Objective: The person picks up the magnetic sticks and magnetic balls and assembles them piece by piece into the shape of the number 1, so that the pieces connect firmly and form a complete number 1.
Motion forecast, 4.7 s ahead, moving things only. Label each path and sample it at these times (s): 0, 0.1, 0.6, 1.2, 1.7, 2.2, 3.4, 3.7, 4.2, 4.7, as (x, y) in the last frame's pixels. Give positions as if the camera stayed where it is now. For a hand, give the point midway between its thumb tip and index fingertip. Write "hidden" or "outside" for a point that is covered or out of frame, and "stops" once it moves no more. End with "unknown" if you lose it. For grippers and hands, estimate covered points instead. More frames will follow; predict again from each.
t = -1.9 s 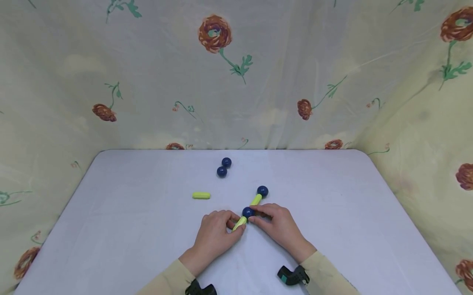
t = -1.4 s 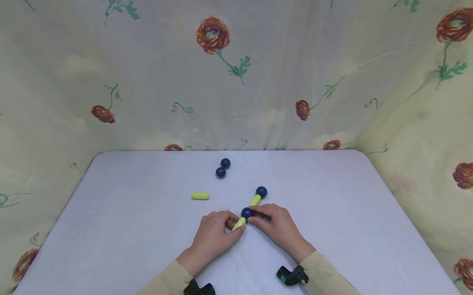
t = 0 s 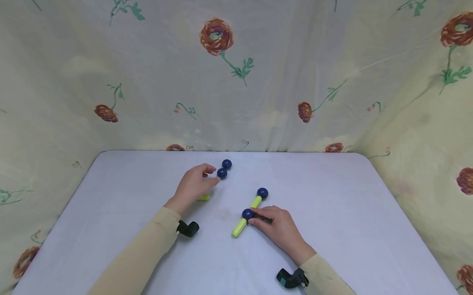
dark blue magnetic ball: (222, 173) (222, 173) (222, 173) (222, 173) (218, 172) (217, 179) (210, 207) (207, 211) (209, 214) (209, 217)
left hand: (224, 173) (224, 172) (225, 170) (228, 172) (225, 171) (224, 178) (219, 203) (217, 207) (218, 210) (219, 214)

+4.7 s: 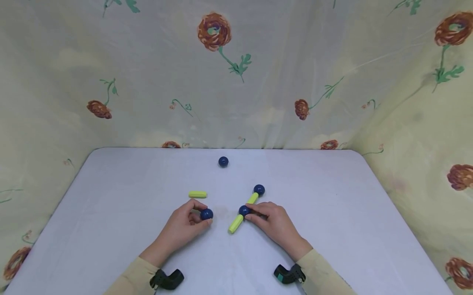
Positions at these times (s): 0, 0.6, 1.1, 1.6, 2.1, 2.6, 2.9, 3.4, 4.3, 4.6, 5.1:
dark blue magnetic ball: (206, 215) (209, 220) (213, 226) (216, 231) (218, 234) (223, 235) (225, 235) (226, 234) (225, 233) stops
left hand: (216, 211) (218, 217) (222, 222) (225, 226) (227, 230) (231, 232) (234, 232) (234, 231) (234, 230) (234, 229) (233, 226)

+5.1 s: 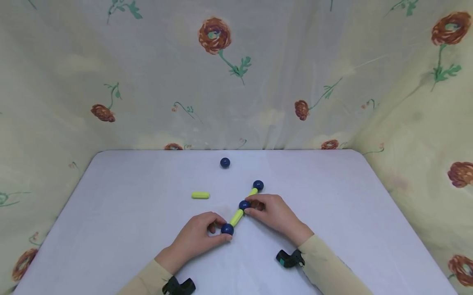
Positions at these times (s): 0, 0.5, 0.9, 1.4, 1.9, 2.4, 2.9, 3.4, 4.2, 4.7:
dark blue magnetic ball: (258, 186) (257, 183) (259, 179) (259, 174) stops
lime green magnetic stick: (253, 193) (252, 191) (254, 187) (254, 183) stops
dark blue magnetic ball: (244, 205) (244, 203) (246, 198) (246, 193) (247, 192) stops
lime green magnetic stick: (236, 217) (236, 215) (239, 210) (240, 205) (242, 201) stops
dark blue magnetic ball: (227, 229) (228, 228) (230, 222) (232, 217) (234, 213) stops
left hand: (235, 225) (235, 223) (233, 218) (229, 212) (210, 196) (203, 189) (207, 192) (207, 195) stops
right hand: (249, 202) (249, 200) (252, 195) (252, 191) (253, 189) stops

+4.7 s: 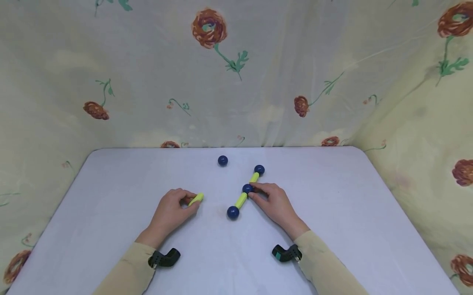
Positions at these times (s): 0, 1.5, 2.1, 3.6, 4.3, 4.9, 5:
lime green magnetic stick: (196, 199) (216, 219) (221, 220) stops
left hand: (205, 198) (225, 217) (229, 218) stops
right hand: (253, 186) (254, 187) (254, 187) (249, 198) (238, 208) stops

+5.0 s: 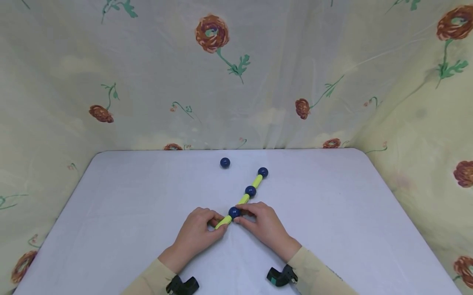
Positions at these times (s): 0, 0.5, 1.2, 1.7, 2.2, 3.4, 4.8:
dark blue magnetic ball: (225, 163) (225, 163) (225, 163) (225, 163) (225, 163) (222, 164) (198, 186)
left hand: (232, 218) (232, 218) (231, 213) (218, 192) (221, 171) (229, 164) (209, 184)

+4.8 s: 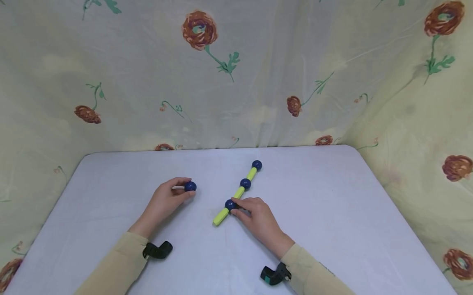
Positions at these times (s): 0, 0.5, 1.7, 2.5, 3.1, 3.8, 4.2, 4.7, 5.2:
dark blue magnetic ball: (256, 166) (256, 166) (256, 166) (256, 166) (256, 166) (256, 166) (256, 166) (256, 166) (246, 167)
lime green magnetic stick: (220, 216) (220, 216) (220, 216) (220, 216) (220, 216) (220, 216) (220, 216) (220, 216) (222, 227)
dark blue magnetic ball: (190, 187) (188, 201) (194, 216) (201, 225) (204, 226) (211, 229) (212, 230) (211, 230) (214, 243)
left hand: (201, 184) (199, 196) (204, 211) (210, 220) (213, 220) (219, 225) (220, 226) (220, 227) (224, 237)
right hand: (237, 202) (237, 202) (237, 202) (237, 202) (237, 202) (237, 202) (237, 202) (251, 184) (245, 184)

